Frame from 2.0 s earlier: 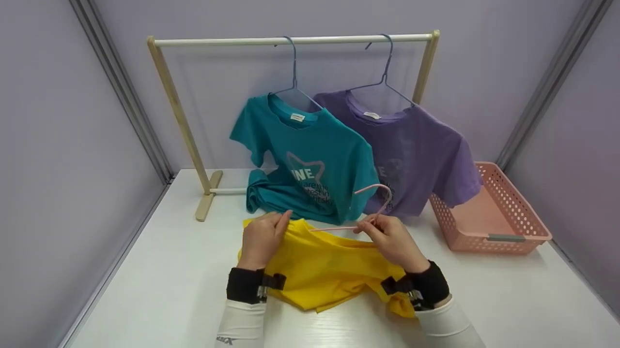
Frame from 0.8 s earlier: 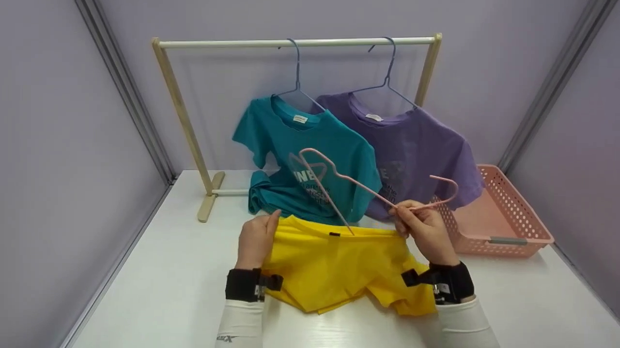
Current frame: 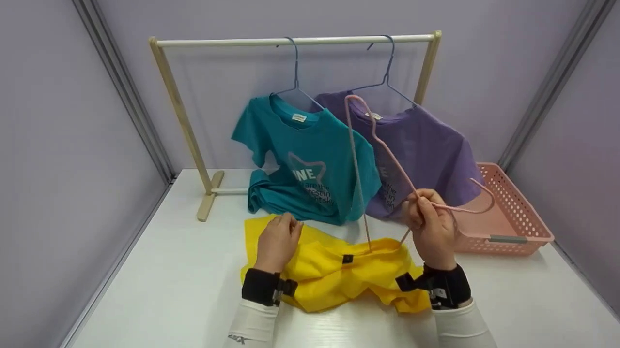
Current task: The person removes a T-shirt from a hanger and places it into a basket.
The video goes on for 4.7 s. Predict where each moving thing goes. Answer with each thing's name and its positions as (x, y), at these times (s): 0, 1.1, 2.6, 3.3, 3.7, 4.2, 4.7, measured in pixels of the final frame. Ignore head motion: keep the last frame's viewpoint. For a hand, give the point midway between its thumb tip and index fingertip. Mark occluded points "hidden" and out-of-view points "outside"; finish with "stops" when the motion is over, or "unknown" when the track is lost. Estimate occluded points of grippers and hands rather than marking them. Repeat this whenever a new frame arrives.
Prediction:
yellow T-shirt: (334, 271) (317, 267) (317, 267) (320, 267) (327, 265) (312, 268) (313, 271)
pink hanger: (395, 189) (410, 184) (262, 151) (228, 162) (224, 161) (226, 164) (235, 174)
left hand: (301, 224) (380, 249) (276, 202) (251, 201) stops
right hand: (414, 197) (422, 208) (381, 205) (359, 261) (387, 236) (316, 252) (319, 269)

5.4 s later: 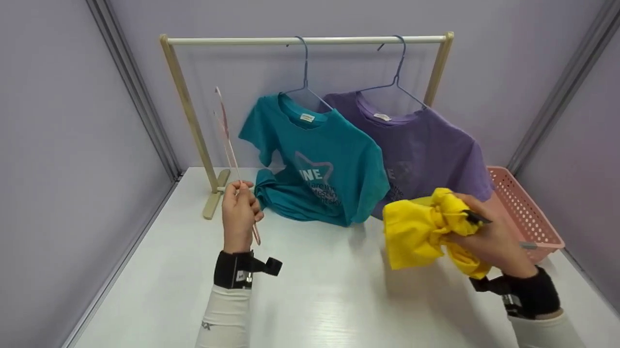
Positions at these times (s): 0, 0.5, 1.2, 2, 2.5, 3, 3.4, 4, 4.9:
yellow T-shirt: (434, 229) (521, 191) (486, 192) (480, 214) (487, 214) (490, 214) (491, 215) (501, 222) (501, 222)
pink hanger: (230, 153) (223, 121) (220, 92) (212, 96) (202, 95) (202, 95) (202, 96) stops
left hand: (250, 183) (244, 154) (242, 117) (235, 118) (227, 120) (224, 120) (220, 115) (202, 112) (294, 128)
right hand: (444, 215) (543, 180) (503, 184) (483, 209) (475, 212) unknown

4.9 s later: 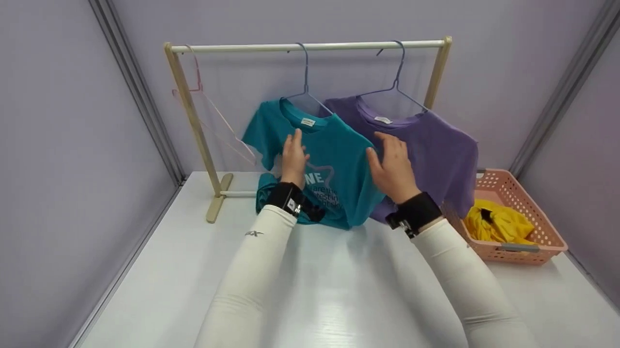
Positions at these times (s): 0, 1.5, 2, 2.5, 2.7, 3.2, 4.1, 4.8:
teal T-shirt: (325, 166) (360, 190) (373, 250) (366, 260) (362, 261) (342, 257) (342, 258) (346, 252)
blue hanger: (306, 96) (358, 104) (343, 197) (342, 208) (349, 215) (353, 235) (363, 237) (374, 231)
left hand: (295, 132) (351, 162) (296, 201) (287, 226) (293, 230) (306, 237) (299, 231) (284, 223)
right hand: (374, 140) (434, 173) (443, 222) (420, 225) (401, 217) (350, 231) (362, 237) (378, 230)

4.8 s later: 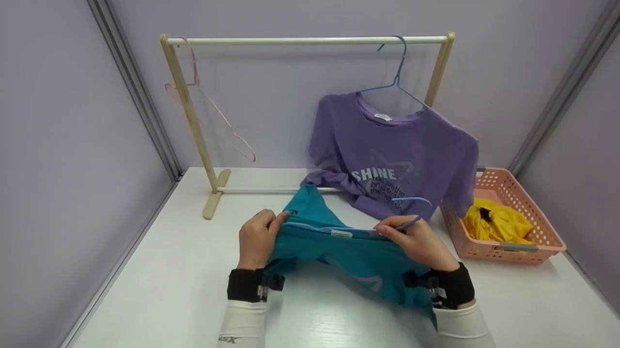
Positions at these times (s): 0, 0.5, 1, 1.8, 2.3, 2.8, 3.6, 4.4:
teal T-shirt: (344, 251) (348, 255) (344, 257) (330, 246) (330, 246) (330, 246) (334, 253) (357, 250)
blue hanger: (373, 230) (372, 218) (392, 196) (420, 189) (405, 192) (397, 192) (300, 160) (292, 159)
left hand: (282, 221) (289, 228) (296, 233) (333, 223) (361, 251) (348, 244) (299, 216) (293, 214)
right hand: (377, 229) (387, 221) (411, 205) (434, 195) (418, 199) (398, 194) (369, 248) (400, 224)

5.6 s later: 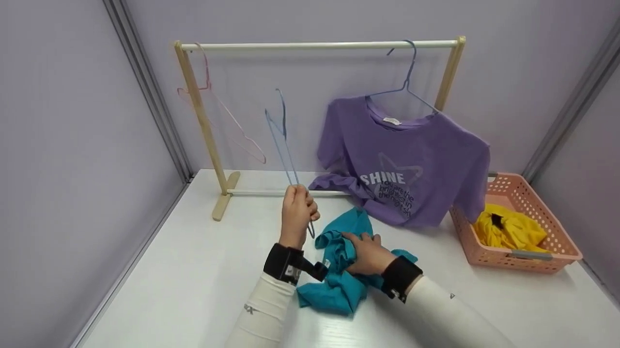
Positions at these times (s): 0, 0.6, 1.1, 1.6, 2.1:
teal T-shirt: (344, 261) (361, 257) (419, 220) (524, 214) (536, 194)
blue hanger: (285, 150) (272, 122) (258, 112) (245, 106) (242, 99)
left hand: (304, 188) (297, 162) (285, 149) (273, 139) (270, 130)
right hand: (344, 249) (369, 236) (431, 207) (541, 208) (554, 188)

